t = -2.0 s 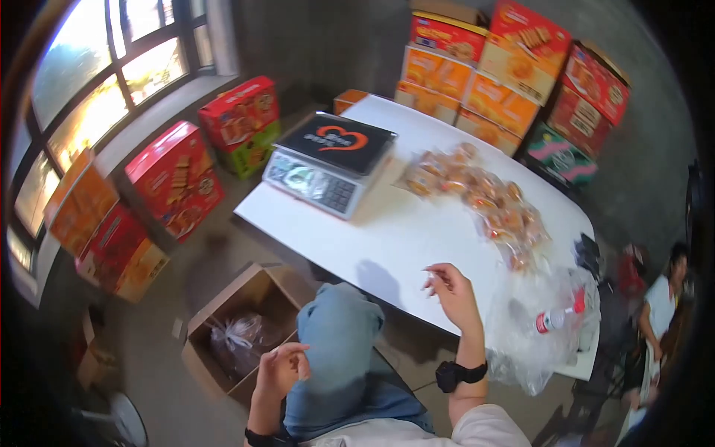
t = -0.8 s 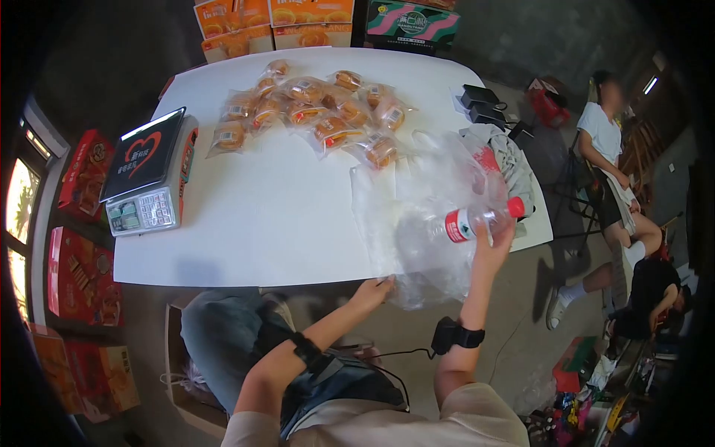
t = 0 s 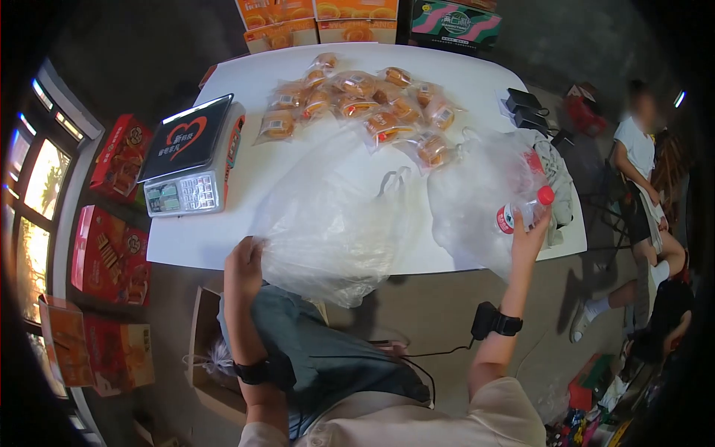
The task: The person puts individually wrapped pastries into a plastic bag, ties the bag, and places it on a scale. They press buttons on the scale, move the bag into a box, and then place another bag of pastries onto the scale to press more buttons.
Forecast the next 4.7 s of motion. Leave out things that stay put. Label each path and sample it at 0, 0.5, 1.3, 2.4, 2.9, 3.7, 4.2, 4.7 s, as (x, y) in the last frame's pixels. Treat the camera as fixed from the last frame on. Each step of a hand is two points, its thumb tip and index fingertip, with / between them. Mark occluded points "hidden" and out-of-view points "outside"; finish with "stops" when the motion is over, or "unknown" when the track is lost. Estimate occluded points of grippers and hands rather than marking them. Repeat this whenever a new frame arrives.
translucent plastic bag: (333, 223) (297, 230) (211, 229) (133, 110) (179, 188) (165, 213) (192, 223) (192, 226)
wrapped pastry: (383, 126) (383, 126) (383, 126) (383, 126) (383, 126) (374, 127) (365, 136) (329, 159)
left hand: (259, 246)/(258, 243) (240, 251)/(240, 243) (201, 214)/(182, 209) (104, 199)/(95, 189) (195, 276)/(188, 268) (221, 306)/(214, 291) (220, 304)/(207, 281) (218, 303)/(197, 284)
right hand: (517, 212)/(546, 201) (501, 219)/(526, 208) (317, 165)/(309, 174) (278, 120)/(263, 129) (288, 198)/(284, 197) (370, 143)/(377, 115) (395, 140)/(362, 131) (325, 200)/(378, 122)

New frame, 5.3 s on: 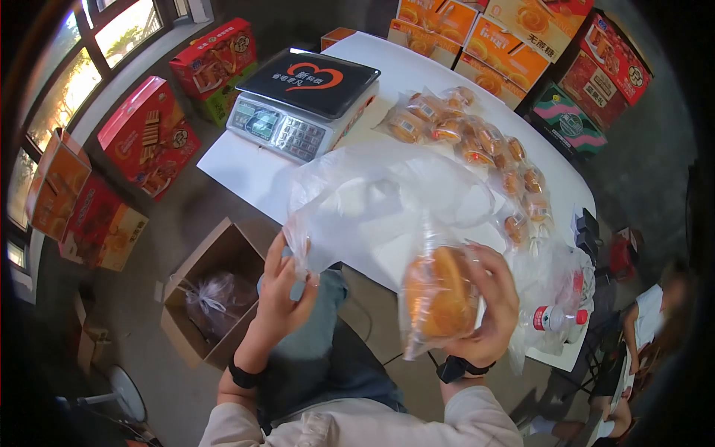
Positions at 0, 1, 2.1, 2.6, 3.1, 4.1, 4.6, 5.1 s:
translucent plastic bag: (385, 201) (351, 200) (334, 202) (348, 202) (333, 203) (313, 193) (324, 194) (311, 197)
wrapped pastry: (440, 293) (334, 216) (334, 216) (334, 216) (334, 216) hidden hidden hidden
wrapped pastry: (515, 229) (515, 229) (521, 207) (488, 191) (438, 172) (323, 212) stops
wrapped pastry: (403, 125) (403, 125) (403, 125) (403, 125) (403, 125) (403, 125) (403, 124) (395, 140)
left hand: (308, 276)/(308, 252) (299, 275)/(281, 230) (298, 275)/(288, 234) (300, 270)/(282, 228) (300, 272)/(288, 232) (285, 265)/(270, 231) (282, 260)/(272, 229) (277, 260)/(269, 234)
right hand: (433, 332)/(473, 257) (355, 262)/(352, 232) (489, 224)/(509, 200) (518, 190)/(484, 162) (490, 179)/(429, 149) (341, 233)/(329, 206) (399, 123)/(408, 106) (387, 155)/(396, 124)

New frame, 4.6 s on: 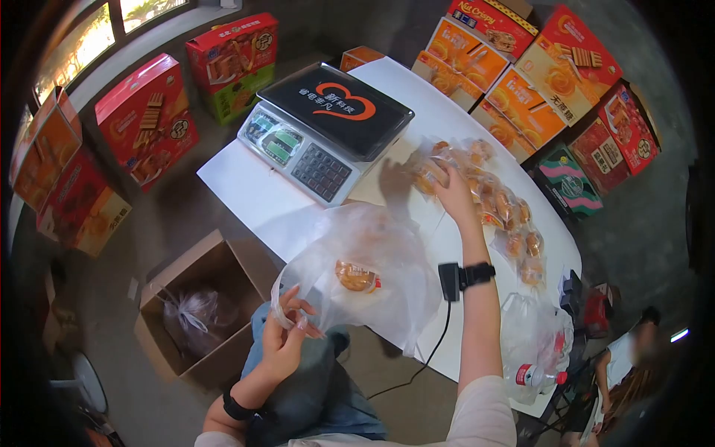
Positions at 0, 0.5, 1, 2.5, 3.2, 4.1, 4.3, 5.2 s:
translucent plastic bag: (369, 268) (352, 268) (354, 279) (374, 279) (376, 261) (357, 290) (357, 290) (356, 272)
wrapped pastry: (429, 175) (414, 188) (441, 211) (362, 282) (362, 272) hidden hidden hidden
wrapped pastry: (448, 167) (448, 167) (448, 167) (448, 167) (442, 167) (460, 262) (446, 287) (394, 312)
left hand: (303, 322)/(294, 287) (297, 321)/(289, 290) (299, 323)/(290, 292) (307, 327)/(285, 288) (313, 324)/(307, 303) (287, 345)/(274, 318) (309, 374)/(294, 355) (300, 305)/(274, 296)
right hand: (432, 180)/(442, 162) (408, 206)/(423, 176) (471, 215)/(444, 195) (376, 299)/(377, 269) (429, 182)/(448, 157) (488, 270)/(440, 244) (476, 291)/(426, 265) (442, 317)/(382, 289)

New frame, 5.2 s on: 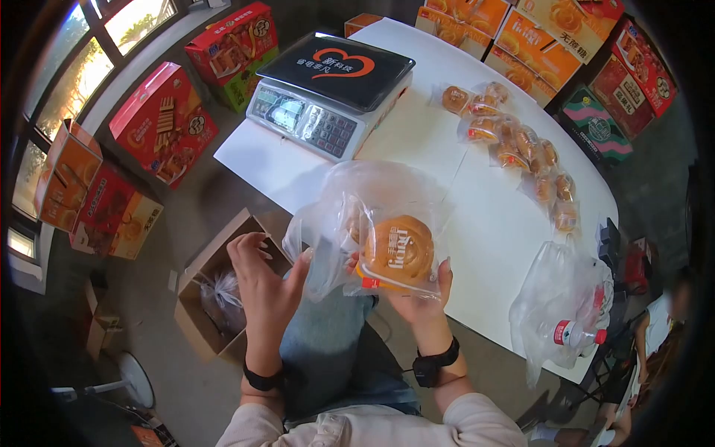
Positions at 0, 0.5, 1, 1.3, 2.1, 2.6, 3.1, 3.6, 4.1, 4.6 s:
translucent plastic bag: (352, 212) (371, 211) (373, 207) (373, 209) (378, 222) (392, 200) (374, 210) (368, 219) (385, 226) (395, 227)
wrapped pastry: (398, 253) (359, 229) (378, 219) (378, 219) hidden hidden hidden hidden hidden hidden
wrapped pastry: (481, 129) (481, 129) (481, 129) (481, 129) (481, 129) (486, 126) (465, 135) (471, 170) (445, 247) (390, 271)
left hand: (298, 250)/(272, 244) (300, 264)/(304, 240) (276, 251)/(276, 212) (280, 231)/(284, 189) (228, 286)/(242, 220) (302, 255)/(327, 251) (324, 254)/(316, 221) (314, 226)/(310, 229) (361, 202)/(358, 209) (338, 209)/(338, 202)
right hand: (454, 257)/(389, 232) (374, 255)/(359, 221) (410, 223)/(404, 199) (450, 218)/(444, 191) (478, 240)/(467, 222) (500, 135)/(497, 110) (467, 150)/(477, 125) (504, 195)/(481, 161) (426, 294)/(477, 261) (389, 301)/(412, 251)

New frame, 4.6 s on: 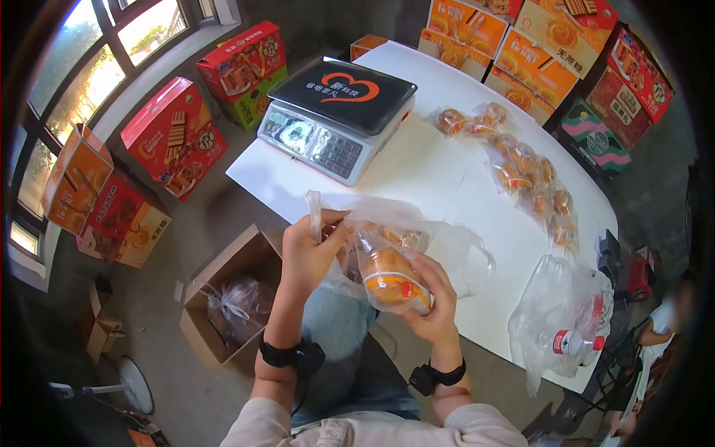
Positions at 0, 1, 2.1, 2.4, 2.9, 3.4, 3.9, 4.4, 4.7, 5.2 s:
translucent plastic bag: (397, 240) (386, 243) (380, 236) (381, 243) (372, 250) (372, 250) (372, 250) (376, 221) stops
wrapped pastry: (392, 279) (382, 234) (382, 234) (382, 234) (382, 234) (382, 234) (382, 234) hidden hidden hidden
wrapped pastry: (513, 178) (513, 178) (497, 163) (483, 170) (445, 245) (412, 272) (438, 258) (356, 227) (344, 237) (344, 237)
wrapped pastry: (523, 159) (523, 159) (523, 159) (523, 159) (523, 159) (523, 159) (523, 159) (523, 159) (523, 159) (513, 169)
left hand: (346, 224)/(346, 218) (298, 255)/(291, 237) (296, 261)/(272, 243) (287, 265)/(268, 248) (343, 318)/(307, 275) (376, 311)/(358, 288) (309, 260)/(281, 251) (313, 258)/(324, 254) (316, 252)/(328, 244) (318, 259)/(316, 243)
right hand: (391, 307)/(412, 261) (537, 260)/(535, 238) (494, 175)/(506, 147) (480, 198)/(522, 151) (504, 270)/(454, 233) (456, 311)/(416, 259) (467, 284)/(473, 236) (363, 264)/(341, 246) (403, 279)/(388, 252) (506, 169)/(524, 158)

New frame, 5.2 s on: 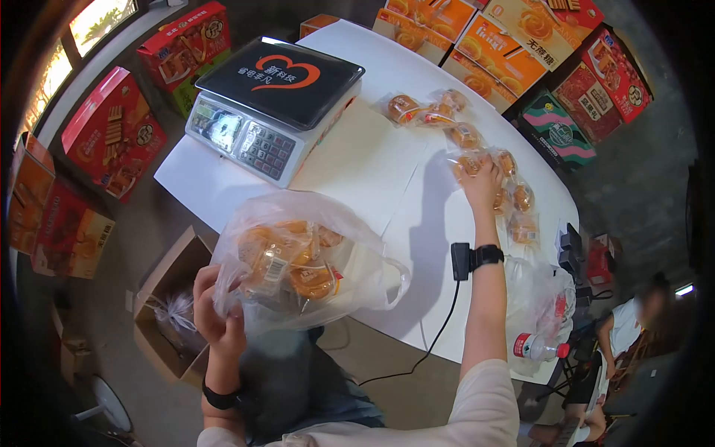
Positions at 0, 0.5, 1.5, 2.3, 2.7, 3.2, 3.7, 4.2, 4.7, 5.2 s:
translucent plastic bag: (302, 259) (298, 258) outside (250, 288) (221, 300) (230, 274) (228, 243) (260, 211) (265, 240) (281, 296)
wrapped pastry: (471, 167) (463, 170) (405, 290) (300, 268) (306, 271) (314, 268) stops
wrapped pastry: (402, 108) (402, 108) (402, 108) (402, 108) (402, 108) (402, 108) (402, 108) (400, 107) (377, 123) (385, 183)
right hand: (463, 166)/(486, 154) (456, 177)/(479, 161) (404, 347)/(459, 285) (302, 308)/(291, 272) (314, 312)/(296, 277) (377, 250)/(389, 232) (437, 236)/(428, 238) (391, 116)/(412, 87) (384, 144)/(392, 106) (396, 225)/(445, 179)

